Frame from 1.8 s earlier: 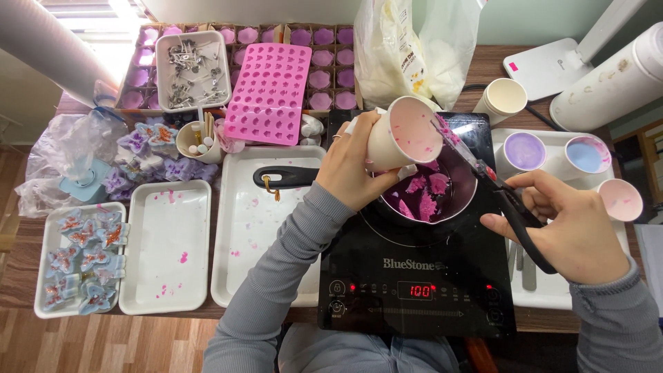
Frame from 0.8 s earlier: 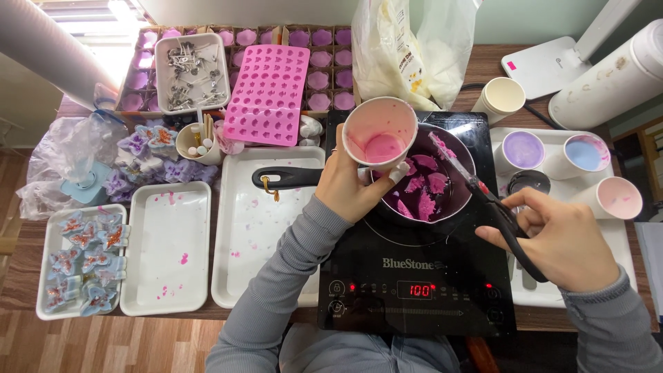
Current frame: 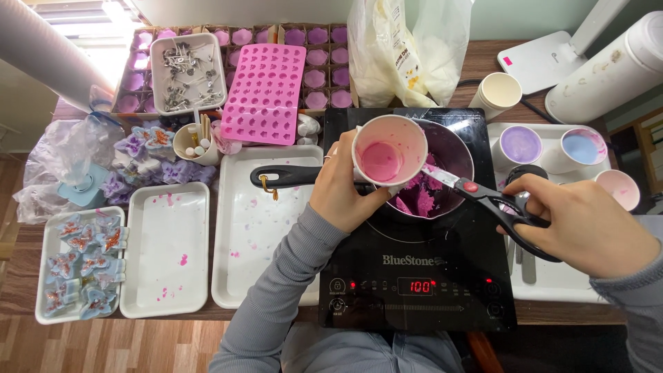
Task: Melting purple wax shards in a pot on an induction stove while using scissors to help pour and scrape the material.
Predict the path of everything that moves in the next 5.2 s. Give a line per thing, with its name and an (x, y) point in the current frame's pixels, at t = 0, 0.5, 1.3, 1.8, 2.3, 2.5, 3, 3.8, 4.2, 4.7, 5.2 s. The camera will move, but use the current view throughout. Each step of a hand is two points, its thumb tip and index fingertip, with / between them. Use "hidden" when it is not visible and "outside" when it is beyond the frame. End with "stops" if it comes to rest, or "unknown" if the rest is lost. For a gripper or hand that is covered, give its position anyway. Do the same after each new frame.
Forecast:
paper cup with pink wax residue: (388, 152) (419, 170) (491, 165) (570, 199) (584, 210) (581, 214) (596, 219) stops
black-handled scissors: (472, 190) (492, 160) (526, 194) (581, 235) (597, 243) (594, 245) (582, 242) (592, 241) (580, 216) (559, 208) (536, 201)
left hand: (396, 185)/(375, 131) (421, 206)/(397, 155) (477, 199)/(453, 145) (553, 231)/(544, 183) (556, 236)/(550, 190) (550, 238)/(545, 194) (539, 230)/(538, 197) (569, 229)/(551, 220) (596, 247)/(569, 243) (585, 273)/(553, 232) (545, 253)/(538, 228)
right hand: (501, 226)/(512, 197) (500, 222)/(509, 185) (549, 272)/(551, 228) (591, 303)/(595, 268) (601, 290)/(602, 274) (595, 287)/(594, 277) (585, 280)/(583, 272) (593, 288)/(589, 274) (574, 265)/(572, 246) (554, 248)/(567, 231) (570, 252)/(568, 244)

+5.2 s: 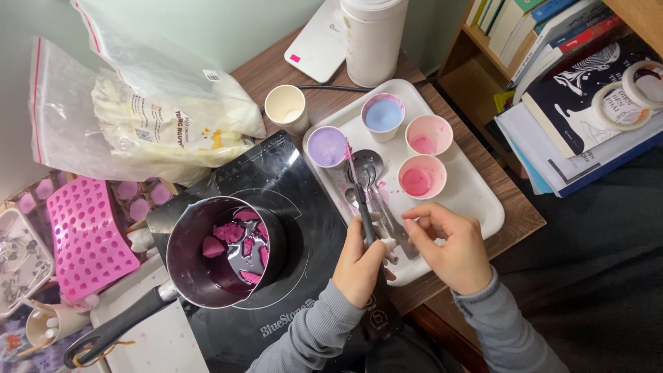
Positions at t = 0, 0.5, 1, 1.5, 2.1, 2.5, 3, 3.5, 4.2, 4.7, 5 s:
black-handled scissors: (360, 197) (355, 211) (347, 212) (319, 228) (232, 278) (235, 285) (240, 290) (238, 290) (236, 295) (229, 298) (230, 299)
long metal spoon: (382, 209) (374, 206) (375, 203) (361, 202) (285, 232) (281, 237) (277, 233) (247, 251) (245, 247) (252, 236) (261, 205)
left hand: (387, 243)/(380, 216) (374, 258)/(374, 228) (365, 259)/(367, 231) (339, 277)/(344, 243) (255, 326)/(265, 290) (246, 332)/(255, 309) (248, 328)/(257, 314) (241, 329)/(252, 314) (235, 335)/(246, 316) (228, 335)/(241, 320) (229, 337)/(241, 321)
right hand: (410, 226)/(408, 217) (375, 228)/(383, 220) (373, 230)/(381, 222) (369, 223)/(377, 218) (312, 243)/(313, 232) (307, 243)/(304, 231) (305, 235)/(301, 225) (279, 247)/(267, 238) (276, 240)/(266, 231) (283, 230)/(273, 220) (290, 201)/(284, 191)

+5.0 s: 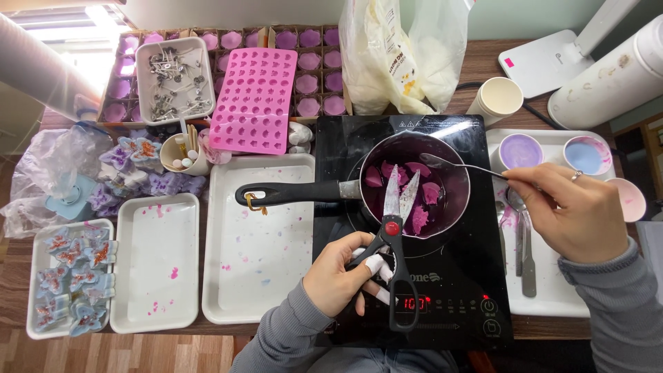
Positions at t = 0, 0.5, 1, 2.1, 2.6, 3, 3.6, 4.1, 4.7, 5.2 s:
black-handled scissors: (392, 229) (393, 225) (396, 229) (394, 217) (376, 209) (375, 213) (374, 213) (376, 213) (367, 208) (370, 207)
long metal spoon: (483, 170) (474, 174) (455, 189) (493, 166) (454, 200) (467, 179) (461, 188) (456, 193) (454, 208) (454, 208)
left hand: (378, 259)/(386, 253) (379, 253)/(386, 246) (379, 259)/(388, 251) (375, 246)/(378, 256) (360, 227)/(367, 243) (357, 231)/(365, 246) (357, 229)/(363, 245) (357, 231)/(365, 247) (358, 236)/(359, 242) (362, 236)/(362, 243)
right hand: (515, 183)/(514, 172) (504, 190)/(501, 178) (487, 199)/(484, 188) (520, 183)/(523, 177) (480, 211)/(480, 201) (491, 194)/(492, 186) (487, 202)/(486, 191) (481, 205)/(480, 195) (483, 223)/(479, 209) (483, 224)/(479, 210)

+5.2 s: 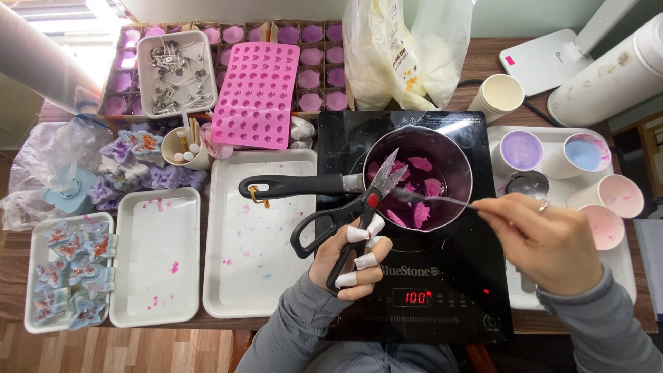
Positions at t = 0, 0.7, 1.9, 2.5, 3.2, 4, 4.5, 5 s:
black-handled scissors: (371, 201) (373, 206) (379, 212) (382, 212) (373, 211) (379, 212) (383, 216) (382, 210)
long metal spoon: (456, 202) (473, 181) (473, 202) (487, 183) (496, 180) (476, 193) (479, 183) (457, 207)
left hand: (363, 229)/(363, 237) (368, 238)/(372, 245) (375, 229)/(375, 253) (374, 239)/(382, 249) (359, 218)/(368, 253) (358, 213)/(371, 252) (365, 217)/(373, 257) (372, 217)/(375, 253)
right hand: (484, 218)/(481, 204) (497, 193)/(496, 182) (499, 219)/(494, 207) (513, 196)/(511, 186) (516, 191)/(520, 178) (498, 203)/(502, 196) (503, 188)/(504, 182) (473, 230)/(480, 217)

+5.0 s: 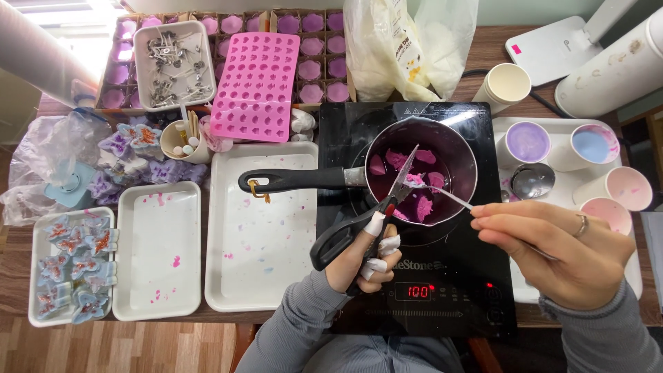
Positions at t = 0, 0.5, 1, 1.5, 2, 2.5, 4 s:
black-handled scissors: (387, 206) (389, 207) (386, 207) (390, 210) (386, 208) (383, 207) (400, 224)
long metal spoon: (466, 205) (476, 201) (491, 206) (490, 182) (502, 180) (504, 180) (506, 201)
left hand: (377, 213)/(379, 250) (381, 217)/(381, 252) (370, 209)/(378, 249) (372, 211)/(384, 253) (365, 204)/(379, 250) (360, 203)/(376, 248) (400, 256)/(366, 234)
right hand: (482, 229)/(490, 216) (493, 222)/(500, 208) (517, 225)/(526, 214) (513, 194)/(520, 187) (523, 186)/(528, 183) (530, 182)/(531, 177) (556, 214)/(560, 194)

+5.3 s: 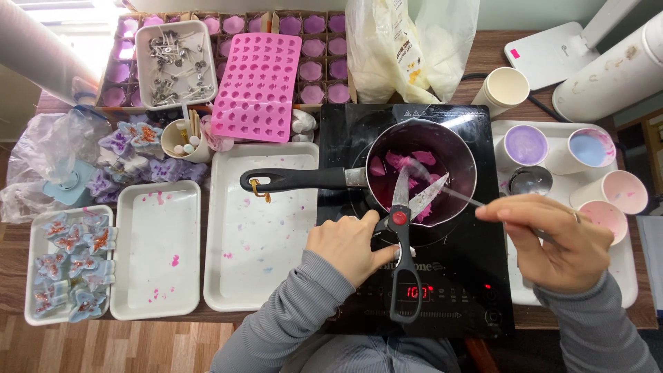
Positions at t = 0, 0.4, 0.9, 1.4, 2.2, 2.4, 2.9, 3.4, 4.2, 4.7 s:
black-handled scissors: (399, 219) (395, 220) (382, 214) (371, 209) (372, 211) (371, 211) (376, 210) (372, 211) stops
long metal spoon: (473, 202) (492, 182) (458, 178) (430, 211) (441, 217) (448, 198) (459, 213) (463, 191) (460, 189) (449, 212)
left hand: (402, 252)/(366, 231) (398, 254)/(364, 233) (386, 247)/(375, 241) (359, 236)/(377, 243) (368, 222)/(381, 250) (368, 224)/(376, 247) (377, 224)/(376, 246) (371, 225)/(373, 249) stops
right hand: (504, 215)/(507, 203) (515, 193)/(517, 178) (469, 192)/(470, 182) (451, 229)/(448, 216) (460, 237)/(458, 222) (465, 219)/(464, 201) (496, 260)/(474, 233) (479, 212)/(478, 196) (479, 209)/(478, 197) (469, 229)/(466, 217)

